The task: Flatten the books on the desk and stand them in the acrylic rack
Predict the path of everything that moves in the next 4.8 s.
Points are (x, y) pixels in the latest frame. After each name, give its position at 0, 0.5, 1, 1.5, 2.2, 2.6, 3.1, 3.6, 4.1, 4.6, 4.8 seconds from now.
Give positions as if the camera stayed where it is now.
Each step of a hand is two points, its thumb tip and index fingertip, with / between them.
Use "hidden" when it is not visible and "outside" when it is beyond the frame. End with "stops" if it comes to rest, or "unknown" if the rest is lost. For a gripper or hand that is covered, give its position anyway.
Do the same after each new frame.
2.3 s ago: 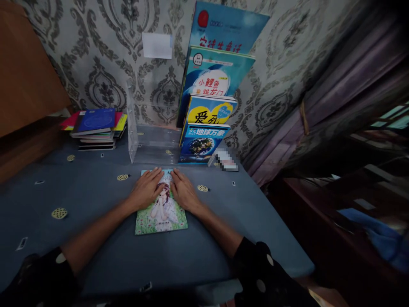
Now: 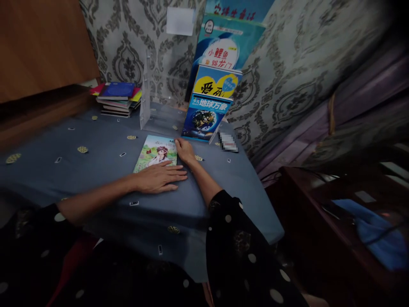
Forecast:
left hand: (178, 189)/(188, 180) (177, 187)/(188, 181) (179, 188)/(188, 181) (178, 188)/(188, 180) (169, 168)/(178, 160) (154, 140)/(156, 139) (158, 141)/(161, 139) (167, 143)/(171, 140) (173, 143)/(178, 141) (174, 144)/(181, 143) (174, 146)/(181, 145)

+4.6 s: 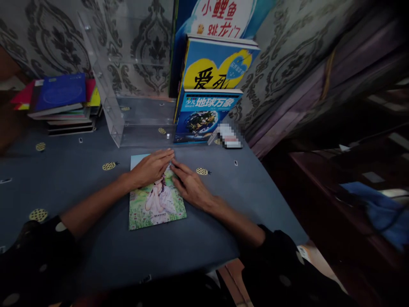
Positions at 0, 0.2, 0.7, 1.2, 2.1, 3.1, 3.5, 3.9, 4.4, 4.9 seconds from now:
light green book with girl on cover: (155, 189) (155, 189) (155, 189) (155, 189) (155, 189) (153, 191) (149, 194) (157, 189) (174, 164) (183, 159)
left hand: (169, 163)/(176, 156) (169, 165)/(176, 159) (172, 175)/(180, 167) (172, 185)/(182, 177) (173, 221)/(189, 208) (131, 179)/(132, 169) (138, 177)/(142, 176) (137, 162)/(144, 166) (149, 148)/(155, 161) (163, 166)/(165, 154)
right hand: (172, 178)/(164, 166) (173, 182)/(165, 169) (175, 192)/(168, 178) (176, 207)/(168, 189) (189, 244)/(175, 225) (172, 204)/(166, 187) (173, 200)/(168, 184) (177, 188)/(170, 177) (209, 177)/(200, 163) (215, 162)/(205, 151)

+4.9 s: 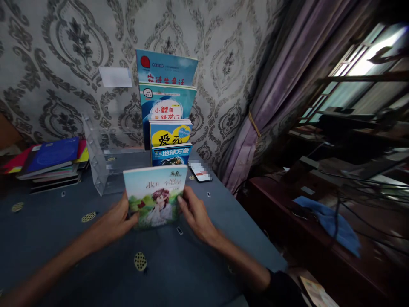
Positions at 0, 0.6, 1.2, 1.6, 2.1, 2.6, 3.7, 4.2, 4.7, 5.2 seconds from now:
light green book with girl on cover: (157, 198) (171, 148) (166, 160) (170, 162) (171, 162) stops
left hand: (138, 206)/(142, 195) (155, 160)/(152, 148) (156, 165)/(149, 156) (157, 164)/(152, 158) (155, 163)/(150, 153) (156, 163)/(151, 154) (162, 151)/(150, 133) (159, 154)/(150, 136) (156, 163)/(152, 148) (156, 162)/(152, 148)
right hand: (178, 197)/(171, 189) (188, 151)/(185, 145) (187, 164)/(185, 155) (186, 163)/(183, 154) (187, 164)/(183, 158) (185, 153)/(184, 149) (187, 144)/(184, 149) (186, 147)/(184, 150) (186, 157)/(185, 156) (186, 157)/(185, 157)

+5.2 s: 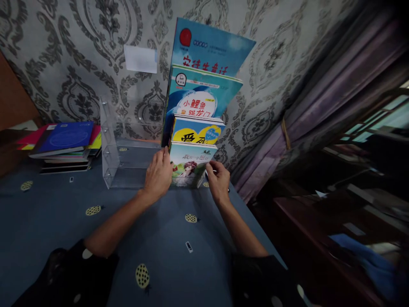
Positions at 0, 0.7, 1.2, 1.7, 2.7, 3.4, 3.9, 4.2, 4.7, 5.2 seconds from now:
left hand: (171, 163)/(169, 147) (172, 161)/(171, 146) (171, 161)/(171, 147) (153, 159)/(160, 146) (162, 171)/(163, 168) (169, 159)/(165, 165) (169, 161)/(165, 164) (169, 161)/(165, 162) (168, 160)/(165, 159) (123, 172)/(125, 171)
right hand: (207, 163)/(204, 162) (207, 159)/(204, 155) (207, 161)/(203, 158) (214, 169)/(214, 161) (214, 162)/(209, 162) (212, 153)/(207, 161) (211, 155)/(206, 157) (211, 155)/(207, 156) (207, 162)/(205, 164) (178, 176)/(177, 161)

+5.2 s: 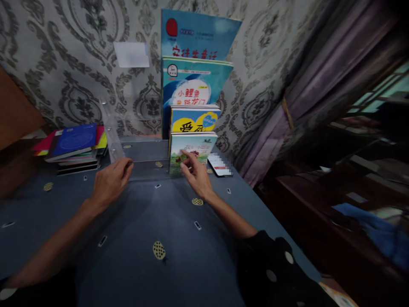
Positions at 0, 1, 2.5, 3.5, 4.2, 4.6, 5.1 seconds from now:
dark blue book with circle design: (73, 141) (73, 140) (144, 235) (146, 228) stops
left hand: (130, 166)/(132, 165) (84, 149)/(84, 153) (147, 214)/(152, 204) (141, 209)/(139, 204) (141, 209)/(142, 199) (145, 208)/(148, 198) (148, 203)/(141, 194)
right hand: (182, 164)/(179, 151) (167, 199)/(160, 191) (158, 219)/(154, 217) (151, 214)/(151, 200) (154, 213)/(152, 200) (157, 211)/(154, 201) (158, 211)/(155, 201)

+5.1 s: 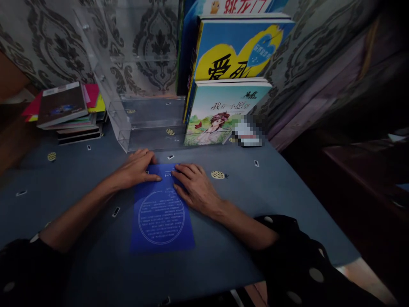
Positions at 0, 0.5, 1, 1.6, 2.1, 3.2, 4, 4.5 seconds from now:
left hand: (161, 176)/(153, 167) (154, 159)/(154, 163) (159, 162)/(162, 162) (157, 178)/(167, 177) (146, 177)/(153, 167) (124, 254)/(148, 252) (126, 254)/(149, 253) (128, 258)/(160, 253)
right hand: (174, 185)/(170, 174) (173, 185)/(169, 173) (170, 188)/(166, 172) (169, 189)/(167, 172) (170, 188)/(167, 171) (153, 198)/(148, 179) (183, 233)/(174, 204) (195, 274)/(179, 240)

